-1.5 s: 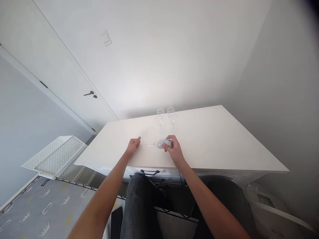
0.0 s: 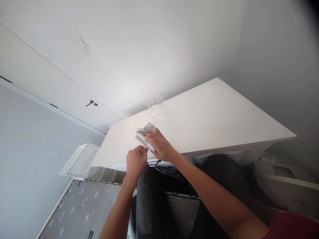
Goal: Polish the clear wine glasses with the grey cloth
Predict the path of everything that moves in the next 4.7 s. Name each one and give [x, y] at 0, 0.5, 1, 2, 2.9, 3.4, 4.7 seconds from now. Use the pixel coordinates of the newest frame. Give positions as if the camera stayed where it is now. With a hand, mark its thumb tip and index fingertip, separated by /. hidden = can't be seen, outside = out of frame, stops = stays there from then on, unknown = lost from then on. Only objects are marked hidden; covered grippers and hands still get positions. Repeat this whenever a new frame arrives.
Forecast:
grey cloth: [145, 135] [152, 135] [146, 130] [151, 142] [144, 168] [143, 170] [152, 171]
clear wine glass: [145, 141] [149, 141] [145, 136] [146, 143] [140, 162] [137, 162] [140, 168]
left hand: [145, 149]/[144, 156] [149, 150]/[147, 156] [148, 143]/[148, 150] [147, 145]/[150, 148] [141, 149]/[142, 148] [139, 152]/[138, 149] [149, 172]/[141, 159]
right hand: [151, 147]/[146, 144] [161, 130]/[153, 130] [148, 146]/[142, 137] [156, 138]/[154, 142] [145, 160]/[144, 163] [143, 163]/[142, 165] [145, 155]/[147, 160]

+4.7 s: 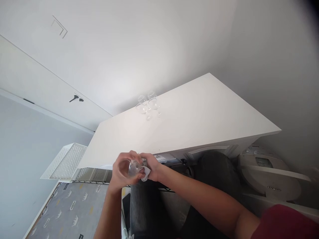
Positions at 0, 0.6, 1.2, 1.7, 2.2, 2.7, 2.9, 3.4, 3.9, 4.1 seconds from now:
grey cloth: [143, 171] [129, 163] [138, 177] [132, 159] [135, 181] [143, 190] [144, 191] [145, 191] [152, 191] [155, 190]
clear wine glass: [131, 168] [114, 166] [122, 168] [115, 157] [138, 128] [148, 122] [152, 119] [156, 116] stops
left hand: [140, 173]/[130, 160] [129, 161]/[112, 157] [134, 178]/[127, 161] [123, 150]/[111, 147] [143, 127]/[131, 124] [153, 121]/[143, 118] [157, 118]/[147, 115] [161, 115]/[151, 111] [140, 139]/[138, 143] [139, 139]/[139, 143]
right hand: [136, 155]/[138, 159] [129, 168]/[125, 157] [129, 186]/[130, 179] [129, 161]/[131, 155] [140, 186]/[136, 182] [151, 191]/[144, 190] [151, 192]/[144, 191] [152, 191]/[145, 190] [157, 192]/[154, 191] [160, 191]/[158, 191]

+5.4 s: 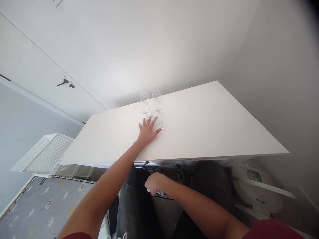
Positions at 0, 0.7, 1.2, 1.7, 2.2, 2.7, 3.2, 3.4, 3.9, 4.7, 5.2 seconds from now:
grey cloth: [156, 192] [155, 191] [157, 190] [160, 189] [160, 189] [159, 188] stops
clear wine glass: [158, 118] [152, 119] [120, 117] stops
clear wine glass: [145, 108] [142, 111] [111, 116] [107, 117] [96, 127] stops
clear wine glass: [158, 104] [158, 104] [158, 104] [158, 104] [158, 104] [158, 104] [158, 104] [158, 103] [156, 103] [112, 128] [111, 125]
clear wine glass: [145, 98] [145, 98] [145, 98] [145, 98] [145, 98] [145, 98] [145, 98] [147, 97] [147, 97] [107, 123] [105, 123]
clear wine glass: [157, 95] [157, 95] [157, 95] [157, 95] [157, 95] [157, 95] [157, 95] [157, 96] [156, 96] [118, 115] [118, 115]
left hand: [161, 128]/[157, 117] [156, 129]/[157, 124] [128, 123]/[126, 121] [125, 122]/[121, 119] [153, 125]/[149, 117] [161, 114]/[156, 108] [161, 115]/[157, 109] [161, 114]/[157, 109] [161, 113]/[157, 110] [124, 136]/[118, 136] [122, 129]/[112, 133]
right hand: [154, 196]/[154, 193] [152, 196]/[152, 193] [158, 193]/[156, 190] [159, 191]/[158, 190] [159, 192]/[157, 190] [157, 193]/[156, 191] [156, 193]/[156, 190] [156, 193]/[156, 189] [157, 192]/[156, 190] [159, 191]/[158, 188] [159, 191]/[158, 188]

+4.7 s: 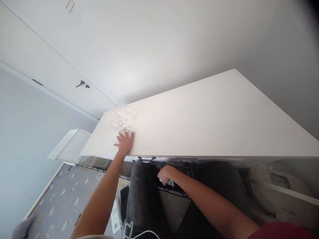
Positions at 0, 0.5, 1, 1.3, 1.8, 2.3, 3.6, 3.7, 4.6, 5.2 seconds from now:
grey cloth: [168, 182] [168, 182] [168, 181] [168, 181] [154, 178] [139, 189] [162, 127] [164, 129] [193, 110] [160, 117]
clear wine glass: [121, 124] [120, 122] [120, 121] [120, 121] [120, 121] [123, 122] [133, 129] [133, 128] [150, 120] [154, 120]
left hand: [132, 131]/[128, 132] [130, 126]/[122, 129] [130, 126]/[123, 130] [129, 131]/[122, 130] [130, 126]/[125, 127] [133, 126]/[128, 122] [133, 128]/[135, 124] [133, 127]/[135, 124] [148, 117]/[149, 116] [151, 119]/[151, 118]
right hand: [167, 186]/[166, 183] [166, 186]/[166, 183] [167, 185]/[166, 182] [167, 184]/[166, 182] [162, 183]/[151, 178] [145, 187]/[137, 182] [163, 129]/[165, 125] [165, 127]/[166, 124] [197, 108]/[195, 106] [157, 116]/[158, 110]

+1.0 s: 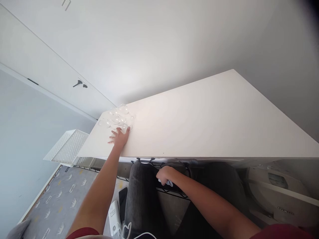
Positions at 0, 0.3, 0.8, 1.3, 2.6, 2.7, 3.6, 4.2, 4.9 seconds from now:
grey cloth: [167, 183] [167, 182] [153, 179] [138, 192] [161, 128] [162, 129] [192, 110] [159, 118] [161, 119]
clear wine glass: [119, 121] [119, 121] [119, 121] [121, 123] [131, 130] [132, 129] [149, 120] [152, 121] [156, 122]
left hand: [129, 127]/[122, 130] [127, 132]/[121, 131] [129, 127]/[124, 128] [132, 126]/[126, 123] [132, 129]/[133, 125] [131, 128]/[133, 124] [147, 118]/[148, 117] [150, 119]/[150, 118] [153, 120]/[155, 122]
right hand: [166, 186]/[165, 183] [166, 185]/[165, 183] [161, 184]/[149, 179] [144, 190]/[136, 185] [162, 130]/[164, 125] [163, 128]/[165, 125] [196, 108]/[194, 107] [156, 117]/[157, 110] [161, 116]/[160, 113]

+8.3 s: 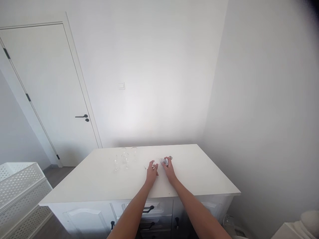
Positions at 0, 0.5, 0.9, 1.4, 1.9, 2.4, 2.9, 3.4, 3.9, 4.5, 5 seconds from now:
grey cloth: [165, 161] [165, 162] [172, 152] [169, 150] [166, 150] [169, 153] [167, 154] [166, 155] [164, 157] [163, 157] [168, 156]
clear wine glass: [159, 164] [161, 164] [171, 155] [169, 153] [165, 153] [165, 154] [165, 155] [166, 156] [165, 156] [163, 155] [163, 153]
left hand: [158, 163]/[155, 162] [160, 165]/[157, 162] [153, 155]/[154, 161] [167, 157]/[170, 164] [162, 153]/[165, 159] [163, 153]/[166, 161] [164, 155]/[168, 163] [166, 157]/[166, 166] [169, 161]/[167, 165] [167, 162]/[167, 166] [156, 150]/[160, 151]
right hand: [162, 163]/[164, 160] [164, 163]/[166, 161] [174, 151]/[175, 151] [170, 148]/[171, 148] stops

